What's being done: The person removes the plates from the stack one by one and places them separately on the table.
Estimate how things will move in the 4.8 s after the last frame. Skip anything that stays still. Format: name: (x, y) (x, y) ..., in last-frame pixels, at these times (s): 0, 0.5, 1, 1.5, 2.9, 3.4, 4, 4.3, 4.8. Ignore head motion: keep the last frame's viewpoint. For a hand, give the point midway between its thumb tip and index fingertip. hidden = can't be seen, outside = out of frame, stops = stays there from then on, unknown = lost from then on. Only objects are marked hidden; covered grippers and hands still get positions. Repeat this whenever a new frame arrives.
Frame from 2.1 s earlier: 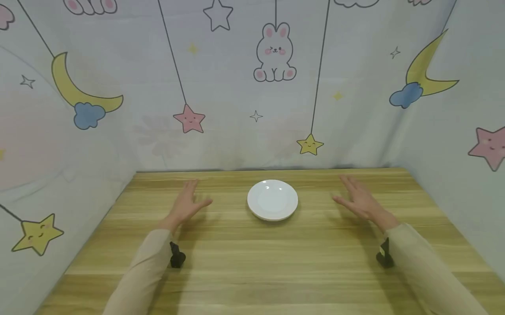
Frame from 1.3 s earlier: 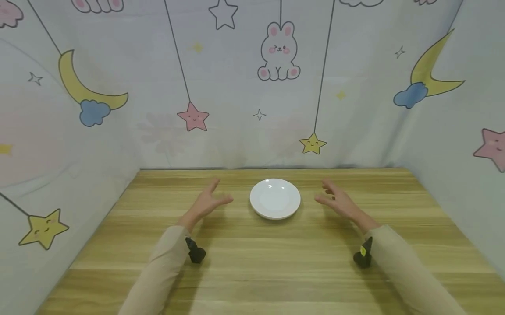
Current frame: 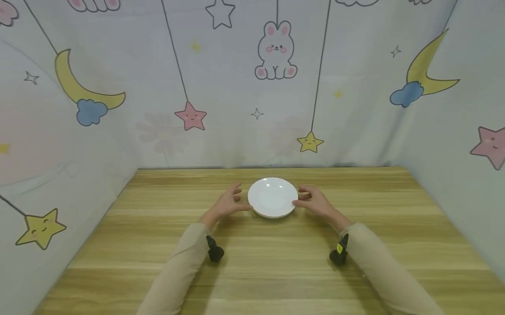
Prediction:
white plate: (273, 197) (273, 196) (273, 196) (274, 196) (280, 198) (283, 195) (297, 188) (306, 185) (320, 186)
right hand: (290, 193) (288, 194) (286, 194) (288, 193) (295, 189) (299, 187) (313, 181) (322, 180) (336, 183)

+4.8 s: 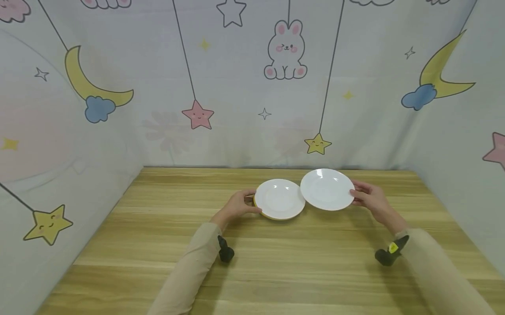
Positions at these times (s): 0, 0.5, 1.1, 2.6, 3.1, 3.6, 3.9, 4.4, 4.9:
white plate: (327, 189) (335, 193) (333, 201) stops
right hand: (344, 186) (352, 191) (350, 199) (345, 202) (349, 199) (339, 193) (328, 192) (310, 192) (298, 193)

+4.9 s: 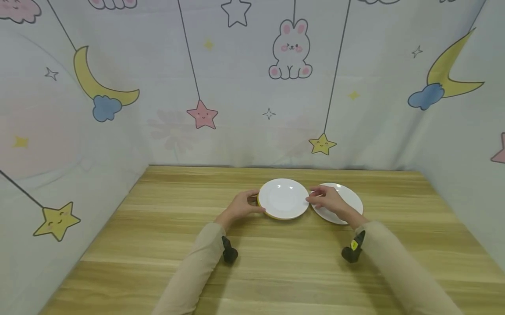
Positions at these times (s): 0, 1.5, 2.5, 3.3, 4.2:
white plate: (284, 199) (288, 198) (290, 197) (308, 193) (338, 192)
right hand: (302, 193) (304, 194) (306, 191) (325, 188) (356, 189)

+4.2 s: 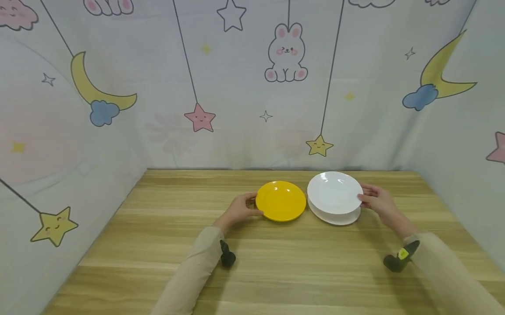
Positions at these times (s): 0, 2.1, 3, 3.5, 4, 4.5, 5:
white plate: (335, 192) (392, 199) (390, 206) stops
right hand: (353, 190) (406, 207) (402, 212) (404, 215) (405, 215) (408, 208) (376, 195)

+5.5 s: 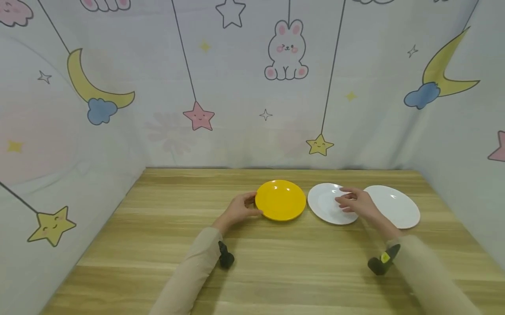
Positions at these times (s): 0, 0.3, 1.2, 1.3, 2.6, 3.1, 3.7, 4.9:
left hand: (257, 201) (257, 201) (257, 201) (257, 201) (258, 199) (257, 199) (254, 198) (249, 194)
right hand: (332, 193) (316, 194) (300, 197) stops

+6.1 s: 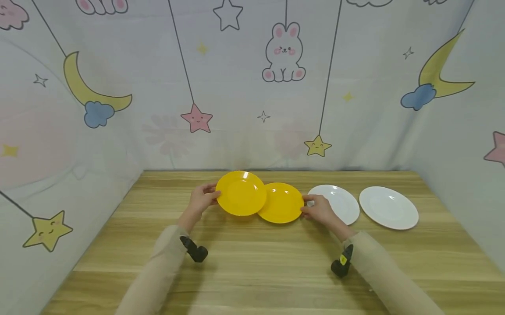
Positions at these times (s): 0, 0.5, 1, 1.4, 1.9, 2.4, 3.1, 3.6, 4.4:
yellow plate: (241, 193) (225, 195) (222, 201) (224, 203) stops
left hand: (216, 188) (200, 191) (198, 197) (201, 199) (202, 200) (201, 203) (200, 196) (224, 196) (247, 199)

